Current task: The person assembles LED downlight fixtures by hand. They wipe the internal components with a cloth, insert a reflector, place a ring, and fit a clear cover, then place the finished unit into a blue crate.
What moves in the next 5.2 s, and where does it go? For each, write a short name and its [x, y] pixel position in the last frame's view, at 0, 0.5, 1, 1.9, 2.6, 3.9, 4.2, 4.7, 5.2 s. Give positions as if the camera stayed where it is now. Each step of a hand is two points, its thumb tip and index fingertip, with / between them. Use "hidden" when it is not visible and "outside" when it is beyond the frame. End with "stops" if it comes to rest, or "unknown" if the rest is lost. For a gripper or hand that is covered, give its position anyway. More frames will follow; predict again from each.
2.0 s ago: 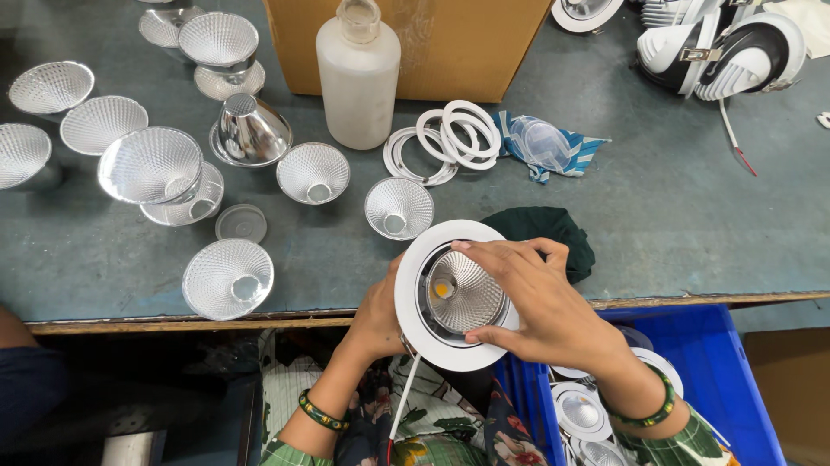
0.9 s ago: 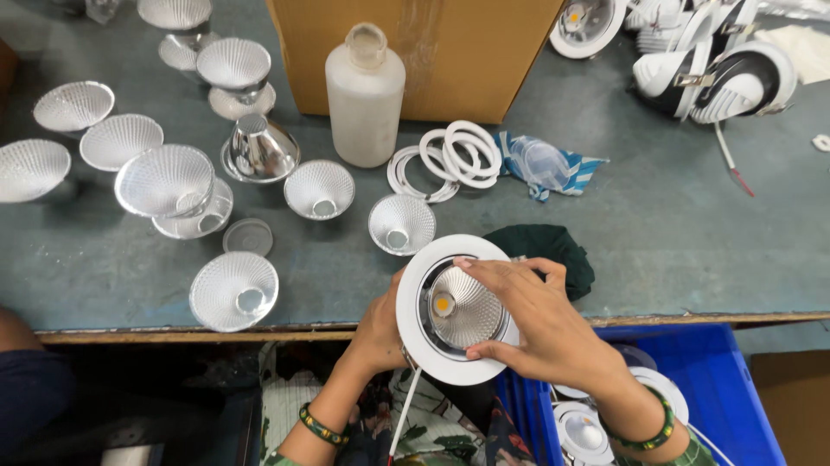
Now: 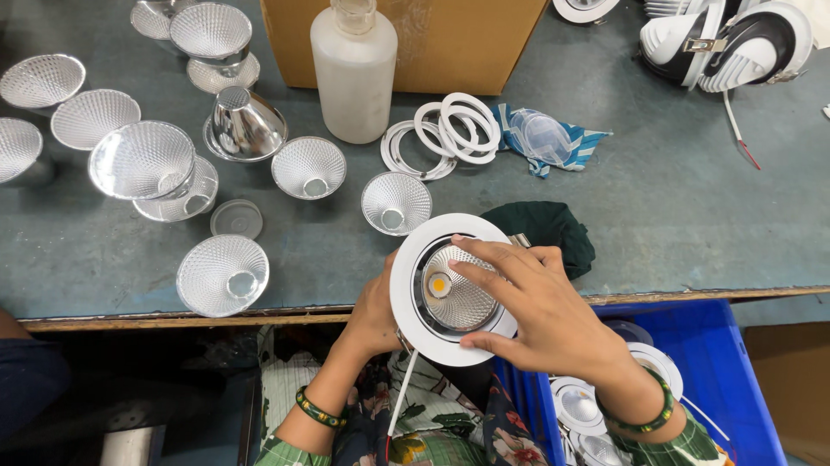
white LED downlight fixture: [456, 291] [453, 288] [449, 280] [451, 272] [465, 264] [444, 280] [443, 279] [453, 277] [455, 276]
white plastic retaining ring: [469, 124] [469, 124] [469, 124] [469, 124] [474, 111] [538, 214] [533, 214] [599, 179] [601, 322]
left hand: [439, 326]/[412, 245] [436, 326]/[411, 249] [435, 323]/[414, 250] [440, 317]/[415, 236] [450, 313]/[422, 225] [431, 319]/[409, 249] [431, 319]/[412, 253] [437, 321]/[414, 245] [447, 323]/[416, 240]
right hand: [466, 341]/[454, 266] [465, 333]/[458, 253] [454, 329]/[457, 246] [516, 180]/[512, 168] [454, 111]/[458, 109] [558, 242]/[556, 222] [512, 229]/[555, 181] [598, 190]/[615, 124] [678, 346]/[578, 250]

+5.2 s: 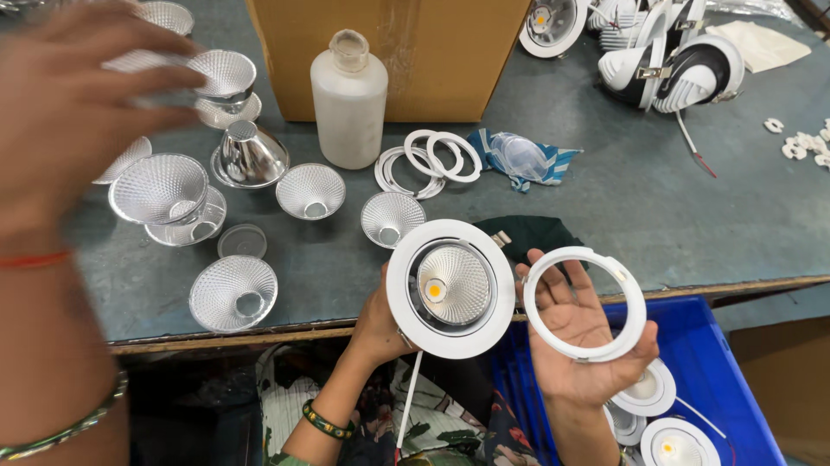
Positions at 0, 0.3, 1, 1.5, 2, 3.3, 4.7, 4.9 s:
white LED downlight fixture: [450, 289] [452, 281] [448, 280] [443, 265] [439, 271] [438, 281] stops
white plastic retaining ring: [585, 304] [563, 304] [527, 224] [497, 209] [503, 231] [436, 282] stops
left hand: [445, 335]/[411, 257] [454, 326]/[405, 258] [449, 336]/[410, 262] [448, 317]/[403, 236] [441, 317]/[412, 259] [445, 324]/[420, 265] stops
right hand: [656, 329]/[561, 254] [626, 326]/[543, 257] [587, 221]/[504, 184] [561, 198]/[471, 167] [558, 235]/[482, 185] [431, 327]/[436, 224] [427, 330]/[430, 228] [432, 333]/[429, 236]

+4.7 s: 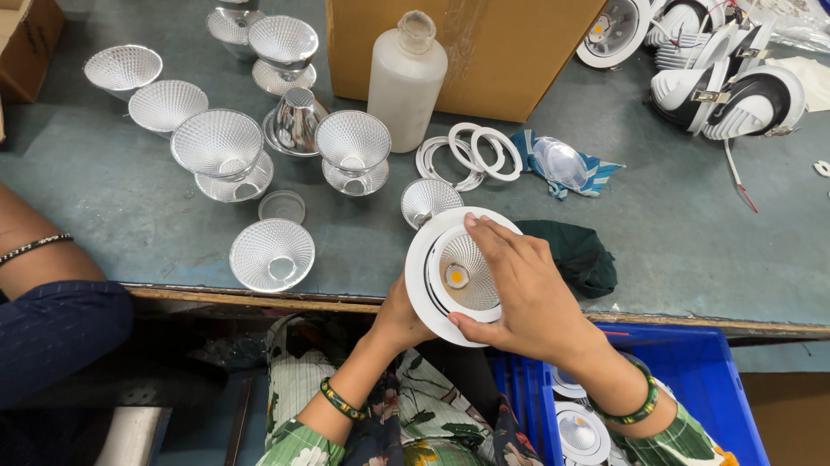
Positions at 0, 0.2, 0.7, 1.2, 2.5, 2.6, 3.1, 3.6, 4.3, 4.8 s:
right hand: [453, 320]/[472, 220] [457, 325]/[469, 227] [476, 336]/[483, 254] [473, 344]/[481, 289] [454, 347]/[453, 267] [452, 350]/[450, 264] [445, 346]/[450, 260] [437, 336]/[446, 244] [454, 352]/[456, 258] [451, 335]/[478, 250]

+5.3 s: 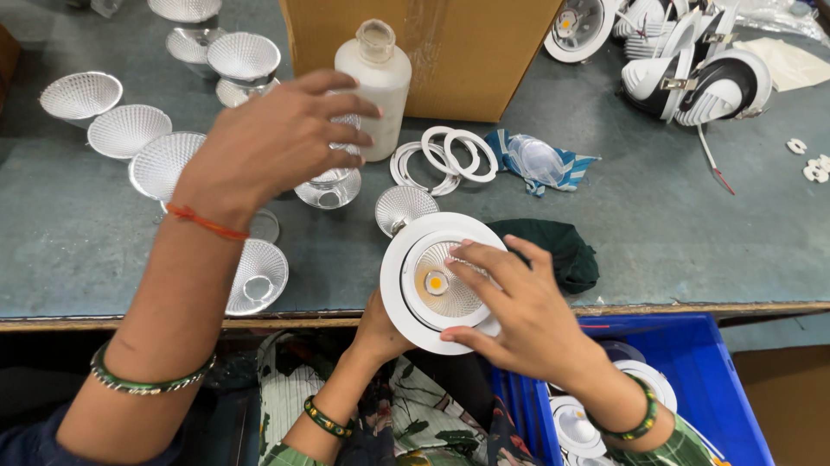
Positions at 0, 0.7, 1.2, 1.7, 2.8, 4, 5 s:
white LED downlight fixture: [445, 282] [446, 286] [441, 280] [442, 278] [447, 285] [432, 247] [447, 263]
white plastic retaining ring: [450, 280] [448, 283] [446, 276] [447, 276] [453, 280] hidden [449, 258]
left hand: [443, 326]/[422, 274] [439, 324]/[425, 284] [441, 320]/[424, 275] [441, 321]/[424, 274] [443, 319]/[423, 264] outside [446, 311]/[397, 260]
right hand: [446, 339]/[451, 264] [507, 311]/[486, 297] [424, 325]/[440, 227] [420, 324]/[429, 215] [426, 323]/[417, 234] [441, 257]/[438, 242] [557, 280]/[554, 156]

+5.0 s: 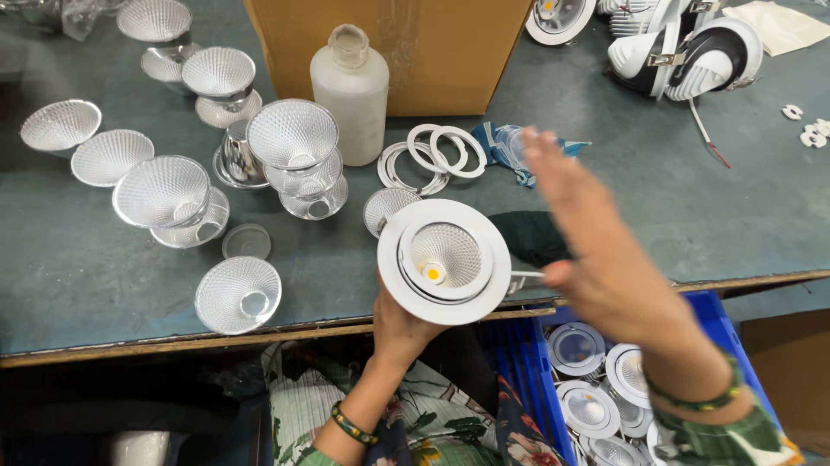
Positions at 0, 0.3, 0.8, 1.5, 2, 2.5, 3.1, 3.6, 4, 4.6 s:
white LED downlight fixture: [444, 260] [449, 277] [452, 284] [449, 275] [451, 271] [447, 272] [446, 300] [443, 291] [441, 254] [442, 251]
white plastic retaining ring: [445, 255] [454, 273] [456, 280] [452, 271] [454, 267] [451, 268] [450, 299] [446, 289] [442, 250] [442, 248]
left hand: [446, 308]/[393, 261] [446, 311]/[408, 272] [451, 320]/[415, 276] [452, 313]/[424, 273] [451, 310]/[428, 266] [441, 307]/[430, 284] [437, 326]/[409, 274] [438, 316]/[417, 283] [446, 298]/[399, 261] [457, 297]/[403, 254]
right hand: [545, 277]/[535, 149] [416, 286]/[438, 176] [426, 360]/[433, 281] [425, 369]/[434, 270] [389, 292]/[421, 211] [384, 297]/[414, 207] [498, 277]/[489, 246] [481, 292]/[479, 252] [480, 238]/[468, 220] [464, 290]/[458, 274]

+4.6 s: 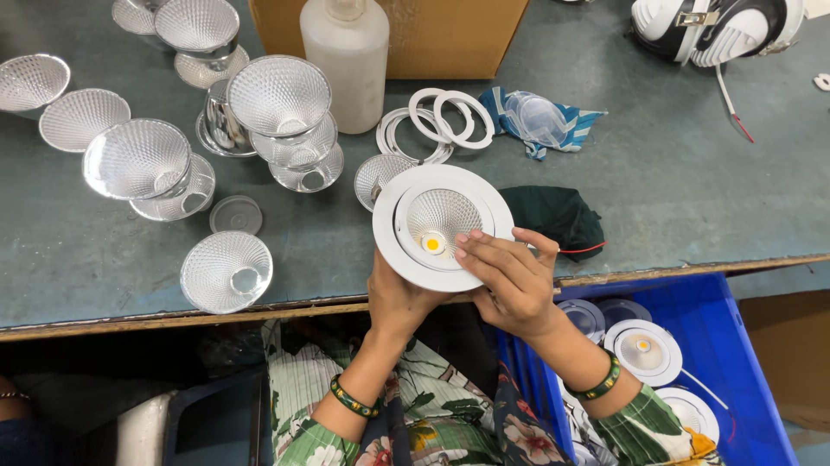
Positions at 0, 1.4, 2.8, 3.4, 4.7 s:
white LED downlight fixture: [444, 228] [466, 323] [504, 282] [497, 263] [477, 261]
white plastic retaining ring: [444, 224] [473, 333] [510, 280] [515, 256] [483, 258]
left hand: [458, 274]/[403, 229] [447, 316]/[431, 281] [483, 307]/[463, 229] [487, 317]/[454, 226] [476, 300]/[443, 233]
right hand: [466, 269]/[460, 252] [513, 302]/[499, 279] [550, 222]/[504, 226] [529, 217]/[498, 227] [485, 231]/[484, 156]

